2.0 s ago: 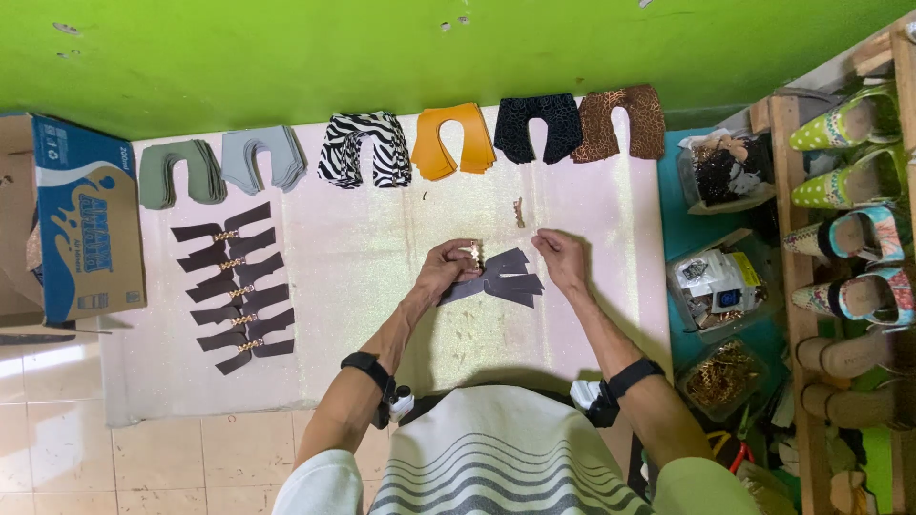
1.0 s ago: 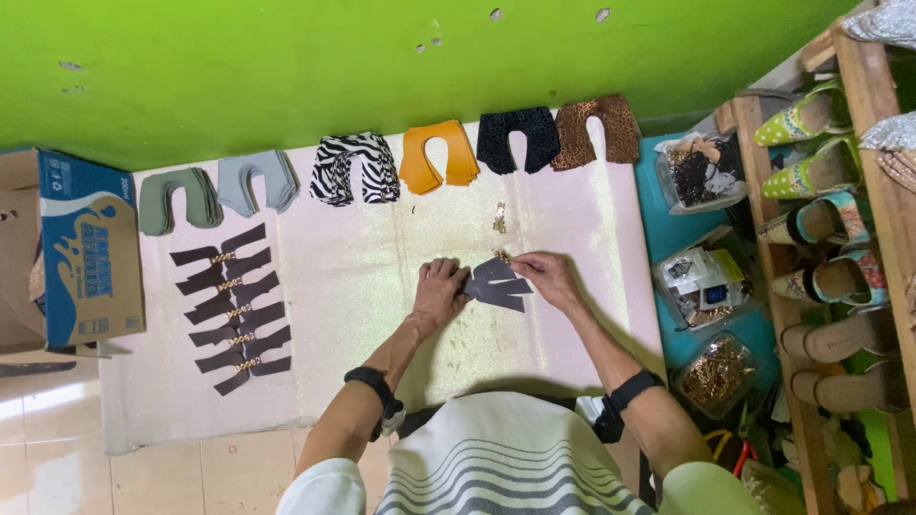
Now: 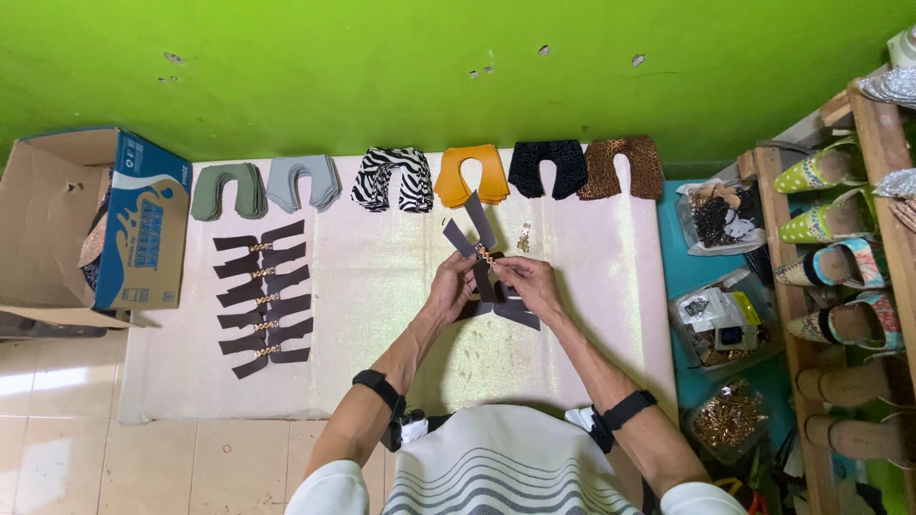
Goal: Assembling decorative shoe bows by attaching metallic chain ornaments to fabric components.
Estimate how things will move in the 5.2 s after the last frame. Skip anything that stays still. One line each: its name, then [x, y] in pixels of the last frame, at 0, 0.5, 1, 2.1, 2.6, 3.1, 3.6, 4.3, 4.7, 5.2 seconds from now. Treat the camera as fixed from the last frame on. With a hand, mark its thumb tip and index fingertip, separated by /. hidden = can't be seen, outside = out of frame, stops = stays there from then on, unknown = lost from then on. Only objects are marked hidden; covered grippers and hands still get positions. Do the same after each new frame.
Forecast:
dark brown H-shaped fabric piece: [482, 257] [482, 259] [484, 258] [479, 254] [481, 255] [480, 252] [465, 264] [446, 330] [379, 323] [280, 384]
gold chain ornament: [484, 253] [485, 254] [487, 254] [484, 256] [482, 254] [480, 253] [467, 263] [449, 323] [381, 319] [285, 380]
left hand: [472, 255]/[482, 249] [474, 257]/[482, 248] [477, 257]/[484, 251] [472, 248]/[474, 246] [474, 247]/[478, 243] [473, 249]/[476, 245] [453, 260]/[456, 261] [434, 345]/[433, 327] [371, 334]/[366, 319] [243, 404]/[243, 394]
right hand: [497, 271]/[495, 263] [496, 270]/[496, 266] [497, 269]/[497, 265] [497, 272]/[496, 270] [495, 267]/[492, 262] [492, 262]/[489, 262] [474, 272]/[475, 274] [427, 313]/[429, 284] [400, 316]/[410, 295] [292, 371]/[292, 366]

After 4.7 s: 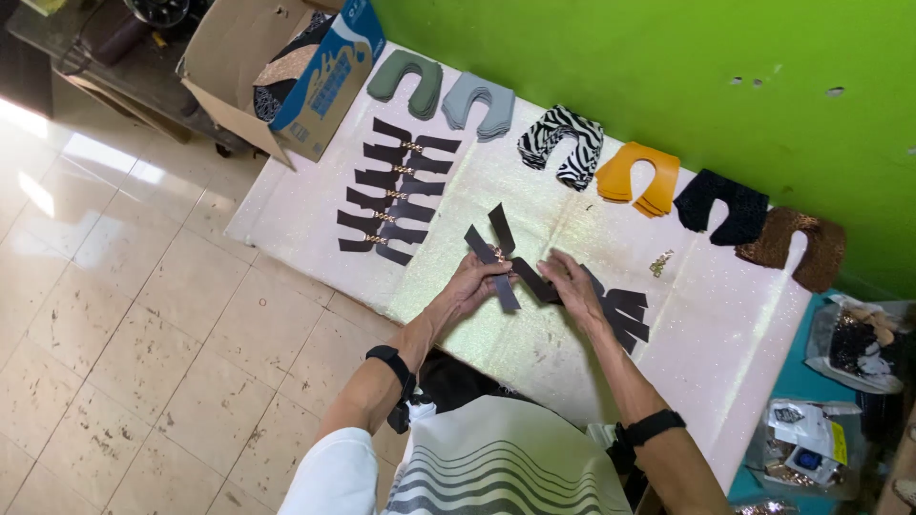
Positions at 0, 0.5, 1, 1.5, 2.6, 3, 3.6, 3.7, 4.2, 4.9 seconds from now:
dark brown H-shaped fabric piece: [505, 262] [376, 264] [352, 253] stops
dark brown H-shaped fabric piece: [607, 308] [607, 308] [607, 308] [607, 308] [612, 302] [613, 304] [605, 301] [605, 301] [602, 297] [607, 287]
gold chain ornament: [504, 260] [377, 263] [354, 253] stops
gold chain ornament: [657, 267] [657, 267] [657, 267] [657, 267] [657, 264] [658, 275] [618, 266] [637, 258] [619, 281] [596, 289]
gold chain ornament: [666, 257] [666, 257] [666, 257] [666, 257] [665, 258] [670, 270] [618, 259] [591, 253] [568, 250] [568, 250]
left hand: [509, 267]/[504, 252] [347, 262]/[348, 254] [321, 258]/[312, 243] [432, 227]/[436, 219] [596, 304]/[620, 281] [600, 302]/[617, 285] [620, 260]/[622, 266] [595, 255]/[597, 260] [592, 301]/[599, 279] [589, 278]/[602, 278]
right hand: [541, 266]/[550, 254] [403, 259]/[402, 255] [383, 238]/[389, 234] [515, 267]/[519, 267] [669, 270]/[671, 271] [670, 279]/[670, 280] [628, 271]/[627, 271] [645, 265]/[644, 265] [641, 288]/[641, 284] [631, 287]/[634, 281]

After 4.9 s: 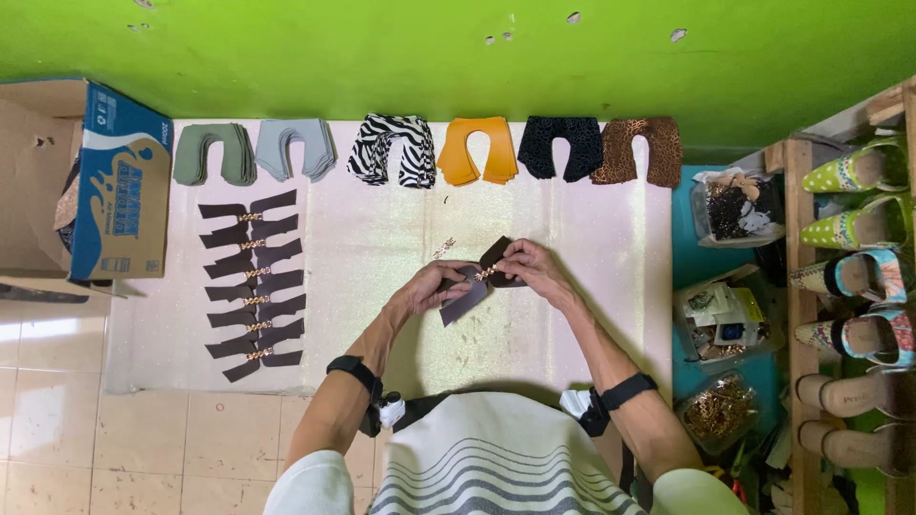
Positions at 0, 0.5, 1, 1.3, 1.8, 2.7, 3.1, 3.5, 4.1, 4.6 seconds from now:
dark brown H-shaped fabric piece: [481, 278] [480, 280] [483, 279] [483, 276] [482, 277] [483, 284] [479, 288] [450, 312] [371, 309] [355, 287]
gold chain ornament: [485, 273] [485, 275] [486, 275] [486, 274] [483, 276] [486, 282] [483, 287] [454, 309] [371, 305] [357, 286]
left hand: [463, 276]/[477, 267] [461, 275]/[478, 268] [475, 280]/[484, 270] [471, 280]/[480, 268] [471, 282]/[479, 271] [476, 291]/[484, 267] [474, 302]/[478, 274] [439, 327]/[435, 314] [355, 326]/[355, 316] [330, 292]/[336, 296]
right hand: [501, 268]/[502, 259] [497, 271]/[499, 264] [499, 273]/[499, 265] [502, 264]/[502, 260] [497, 274]/[492, 267] [493, 280]/[500, 264] [485, 295]/[494, 278] [449, 318]/[456, 295] [370, 327]/[376, 295] [344, 302]/[361, 308]

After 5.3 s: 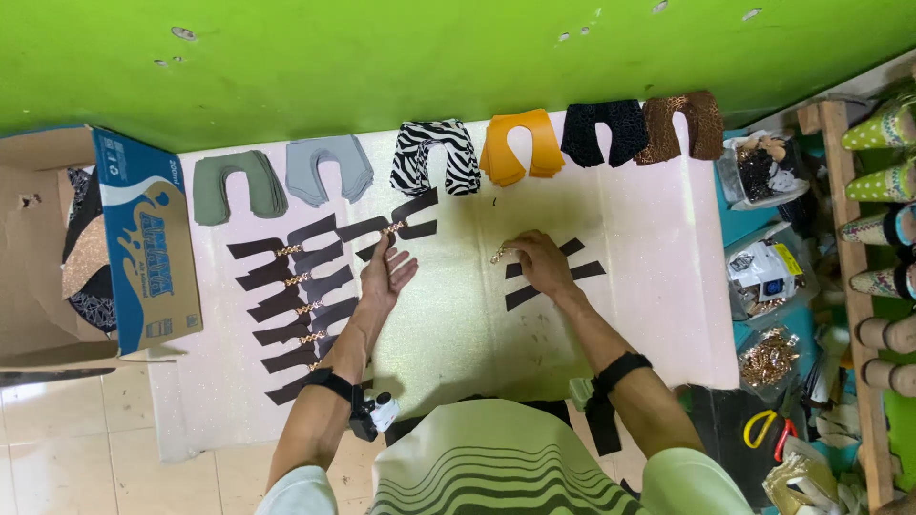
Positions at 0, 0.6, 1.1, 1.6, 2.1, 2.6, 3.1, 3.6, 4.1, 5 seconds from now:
dark brown H-shaped fabric piece: [391, 227] [413, 227] stops
dark brown H-shaped fabric piece: [555, 275] [555, 275] [575, 269] [594, 265] [588, 274] [584, 272] [577, 271] [574, 268] stops
gold chain ornament: [394, 227] [413, 227] stops
gold chain ornament: [498, 255] [556, 240] [623, 252] [602, 243] [580, 255] [579, 255] [561, 258] stops
left hand: [384, 236]/[393, 242] [495, 277]/[493, 270] [565, 274]/[570, 249] [598, 285]/[594, 255] [582, 280]/[580, 267] [580, 280]/[573, 262] [569, 276]/[575, 263] [569, 275]/[571, 268] [576, 271]/[577, 271] [566, 264]/[573, 259]
right hand: [520, 253]/[508, 245] [564, 249]/[565, 240] [648, 264]/[645, 254] [637, 267]/[630, 250] [623, 283]/[612, 264] [620, 280]/[606, 264] [606, 285]/[603, 276] [604, 284]/[602, 270] [603, 283]/[599, 269] [608, 274]/[602, 273]

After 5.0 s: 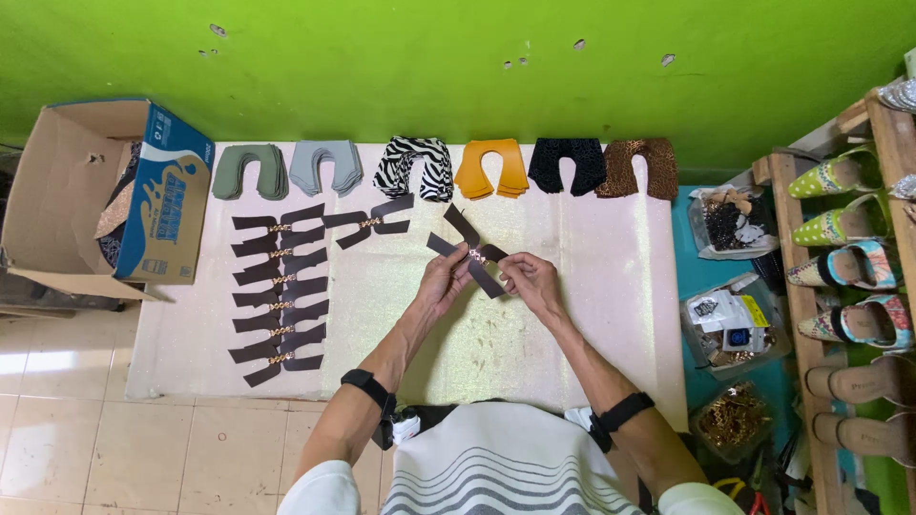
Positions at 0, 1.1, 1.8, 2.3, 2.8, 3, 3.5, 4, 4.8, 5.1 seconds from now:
dark brown H-shaped fabric piece: [474, 253] [480, 254] [479, 255] [481, 284] [486, 286] [487, 280] [481, 279] [473, 292] [424, 275] [395, 312]
gold chain ornament: [477, 256] [483, 255] [482, 257] [481, 283] [487, 286] [488, 279] [482, 278] [475, 292] [421, 276] [395, 312]
left hand: [463, 248]/[473, 248] [475, 259]/[479, 251] [475, 254]/[482, 252] [479, 278]/[477, 252] [476, 268]/[478, 256] [452, 256]/[472, 262] [469, 285]/[472, 278] [465, 295]/[469, 288] [425, 309]/[419, 299] [372, 293]/[386, 290]
right hand: [501, 265]/[500, 266] [494, 268]/[494, 270] [493, 269]/[493, 270] [500, 268]/[505, 251] [496, 279]/[501, 240] [500, 272]/[504, 241] [495, 273]/[495, 256] [476, 292]/[479, 262] [424, 278]/[423, 279] [397, 313]/[403, 315]

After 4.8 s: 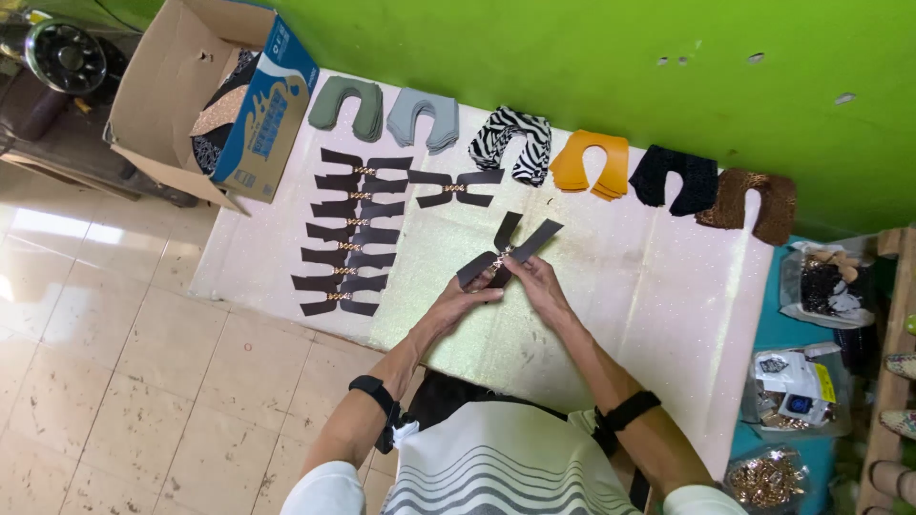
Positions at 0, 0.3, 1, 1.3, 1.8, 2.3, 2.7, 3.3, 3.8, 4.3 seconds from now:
dark brown H-shaped fabric piece: [338, 296] [338, 296] [338, 296] [338, 296] [338, 296] [338, 296] [338, 296] [334, 302] [332, 300] [344, 279]
dark brown H-shaped fabric piece: [454, 187] [454, 187] [454, 187] [440, 182] [445, 206] [408, 243] [356, 292] [339, 297] [334, 298] [346, 277]
dark brown H-shaped fabric piece: [505, 257] [466, 284] [440, 198] [433, 179] [434, 199] [396, 236] [343, 290] [318, 290] [312, 289] [328, 266]
gold chain ornament: [502, 257] [466, 284] [440, 198] [434, 176] [434, 196] [396, 236] [343, 290] [318, 290] [312, 289] [328, 266]
left hand: [499, 291]/[491, 278] [452, 260]/[462, 260] [418, 205]/[419, 201] [412, 194]/[410, 179] [410, 186]/[422, 176] [376, 217]/[382, 218] [316, 277]/[324, 272] [290, 286]/[302, 266] [289, 286]/[302, 278] [305, 262]/[318, 250]
right hand: [508, 261]/[503, 261] [467, 286]/[470, 289] [460, 197]/[462, 185] [456, 172]/[454, 152] [458, 196]/[458, 185] [414, 238]/[416, 224] [366, 291]/[365, 273] [340, 291]/[340, 271] [331, 288]/[338, 274] [348, 267]/[356, 250]

